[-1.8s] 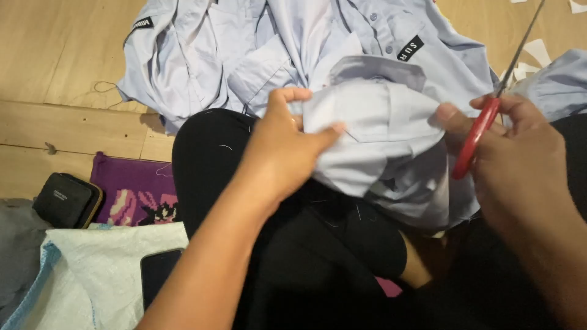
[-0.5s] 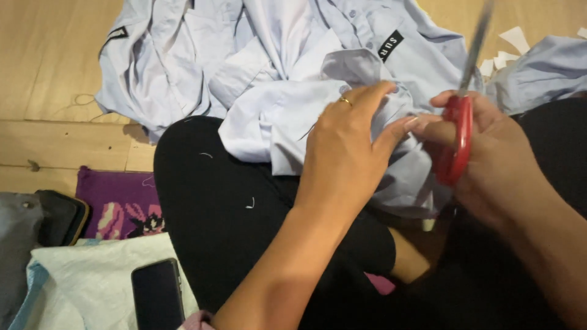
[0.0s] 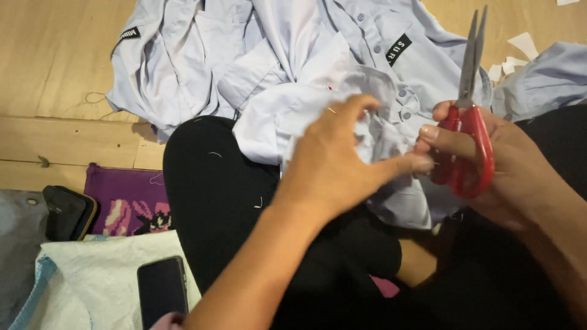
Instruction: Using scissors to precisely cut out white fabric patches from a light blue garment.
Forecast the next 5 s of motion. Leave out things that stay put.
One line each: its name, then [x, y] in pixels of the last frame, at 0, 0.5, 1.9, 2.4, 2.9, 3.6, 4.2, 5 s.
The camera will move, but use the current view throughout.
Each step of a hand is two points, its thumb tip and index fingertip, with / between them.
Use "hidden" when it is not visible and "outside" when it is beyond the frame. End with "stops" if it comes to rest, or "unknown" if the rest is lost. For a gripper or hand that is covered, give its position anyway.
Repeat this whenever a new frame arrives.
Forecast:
red-handled scissors: [464, 115] [470, 133] [468, 154] [466, 148] [518, 103] [495, 91] [496, 59] [448, 119]
light blue button-up shirt: [316, 93] [317, 98] [324, 93] [323, 92] [329, 87] [324, 59] [323, 60] [326, 70]
left hand: [432, 165]/[385, 110] [438, 143]/[379, 151] [329, 159]/[343, 154] [343, 133]/[341, 80] [361, 162]/[365, 141] [324, 71]/[339, 42] [384, 140]/[361, 126] [344, 73]/[368, 93]
right hand: [429, 137]/[437, 120] [454, 153]/[470, 129] [439, 164]/[461, 164] [425, 159]/[449, 151] [468, 108]/[463, 112] [445, 124]/[447, 125] [464, 58]/[470, 52] [397, 136]/[415, 121]

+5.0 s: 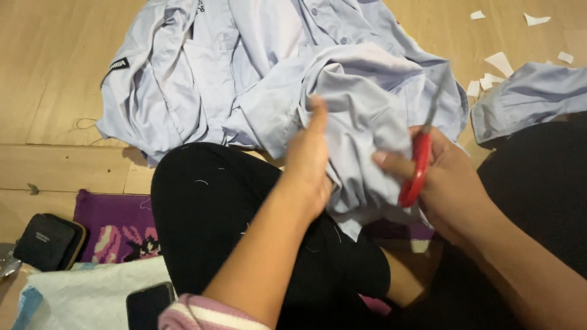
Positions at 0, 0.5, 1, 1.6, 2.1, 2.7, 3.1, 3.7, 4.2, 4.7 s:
red-handled scissors: [424, 142] [459, 138] [423, 168] [456, 154] [443, 155] [477, 145] [472, 147] [467, 149] [476, 145] [451, 165]
light blue button-up shirt: [307, 96] [305, 96] [305, 97] [305, 105] [310, 104] [310, 105] [310, 103] [309, 105] stops
left hand: [322, 102]/[349, 117] [337, 101]/[349, 127] [340, 160]/[344, 162] [367, 188]/[366, 174] [333, 151]/[335, 145] [327, 151]/[330, 147] [352, 173]/[316, 130] [383, 166]/[375, 161] [324, 153]/[309, 153] [304, 128]/[297, 146]
right hand: [376, 159]/[393, 143] [411, 140]/[430, 143] [385, 174]/[415, 169] [414, 156]/[438, 156] [409, 171]/[430, 158] [435, 146]/[463, 145] [428, 156]/[453, 150] [425, 159]/[452, 148] [431, 153]/[457, 143] [422, 167]/[432, 141]

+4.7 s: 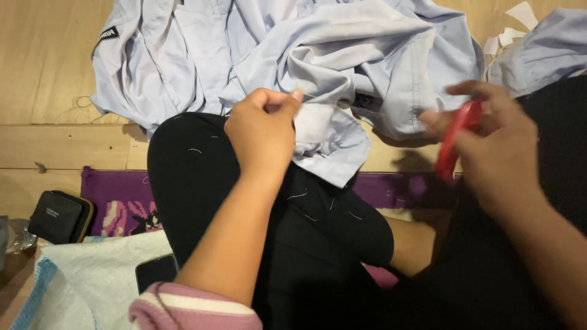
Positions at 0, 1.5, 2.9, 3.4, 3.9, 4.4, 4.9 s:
red-handled scissors: [463, 124] [385, 147] [405, 149] [424, 132] [434, 132] [435, 118] [411, 136]
left hand: [300, 91]/[294, 111] [301, 84]/[330, 93] [302, 81]/[313, 104] [401, 160]/[371, 121] [378, 181]/[398, 143] [361, 126]/[335, 158] [368, 139]/[361, 139]
right hand: [430, 128]/[442, 98] [370, 170]/[382, 129] [362, 173]/[390, 150] [387, 143]/[377, 136] [400, 129]/[392, 121] [391, 141]/[411, 112] [381, 151]/[392, 132]

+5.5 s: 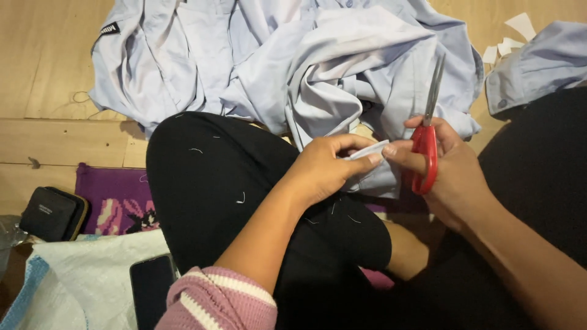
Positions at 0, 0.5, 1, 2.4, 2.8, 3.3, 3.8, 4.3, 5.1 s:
red-handled scissors: [427, 133] [413, 137] [412, 139] [430, 133] [396, 146] [405, 141] [400, 147] [410, 140] [415, 136]
left hand: [377, 158]/[380, 153] [370, 139]/[364, 146] [361, 130]/[351, 142] [361, 133]/[323, 162] [372, 147]/[344, 173] [375, 156]/[358, 158] [347, 117]/[347, 148] [344, 128]/[340, 125] [377, 162]/[364, 156]
right hand: [388, 150]/[407, 126] [377, 157]/[393, 130] [381, 158]/[391, 133] [391, 148]/[407, 124] [365, 172]/[383, 140] [375, 162]/[396, 126] [375, 167]/[385, 136] [381, 159]/[391, 130] [388, 155]/[394, 129]

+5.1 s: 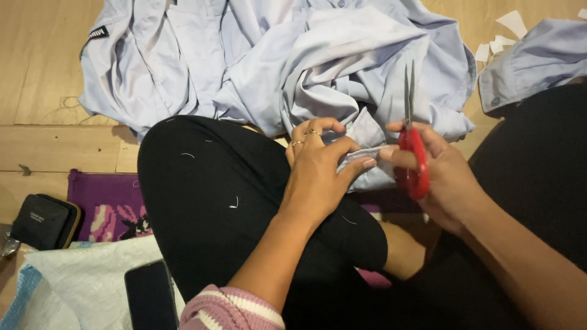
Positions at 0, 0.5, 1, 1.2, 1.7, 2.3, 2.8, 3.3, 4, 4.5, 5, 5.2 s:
red-handled scissors: [410, 136] [408, 139] [416, 137] [422, 132] [478, 115] [422, 130] [401, 146] [426, 132] [401, 149] [429, 135] [402, 155] [403, 148]
left hand: [372, 163]/[359, 157] [376, 174]/[370, 164] [359, 151]/[356, 141] [350, 144]/[347, 137] [322, 129]/[313, 117] [356, 139]/[336, 132] [371, 143]/[365, 146] [352, 137]/[343, 147] [370, 144]/[353, 178] [381, 162]/[369, 177] [373, 160]/[369, 167] [362, 153]/[361, 162]
right hand: [383, 155]/[389, 129] [380, 160]/[391, 131] [387, 153]/[397, 131] [393, 146]/[407, 126] [438, 122]/[462, 112] [386, 148]/[405, 121] [370, 164]/[385, 140] [388, 147]/[409, 127] [366, 173]/[391, 138] [390, 142]/[415, 133] [367, 167]/[391, 142] [367, 166]/[392, 150]

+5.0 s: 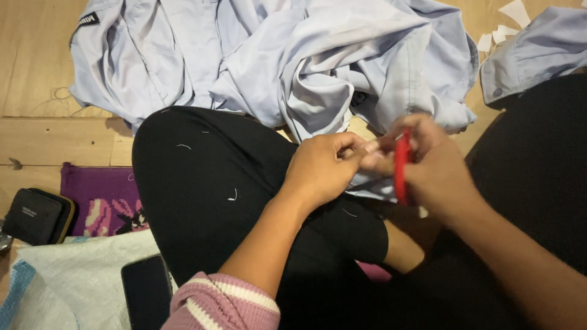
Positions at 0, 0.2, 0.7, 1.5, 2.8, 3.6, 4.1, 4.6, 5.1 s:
red-handled scissors: [403, 147] [404, 139] [437, 133] [443, 129] [419, 133] [399, 147] [432, 124] [414, 136] [423, 128]
left hand: [373, 151]/[369, 159] [363, 145]/[361, 154] [369, 145]/[363, 142] [374, 150]/[368, 145] [376, 147]/[366, 150] [323, 116]/[320, 121] [381, 169]/[377, 157] [367, 150]/[368, 139] [327, 109]/[331, 123]
right hand: [367, 158]/[392, 133] [367, 157]/[392, 141] [402, 126]/[426, 120] [407, 125]/[427, 115] [383, 140]/[402, 124] [367, 160]/[399, 133] [392, 141]/[420, 123] [383, 143]/[402, 122] [389, 141]/[410, 123]

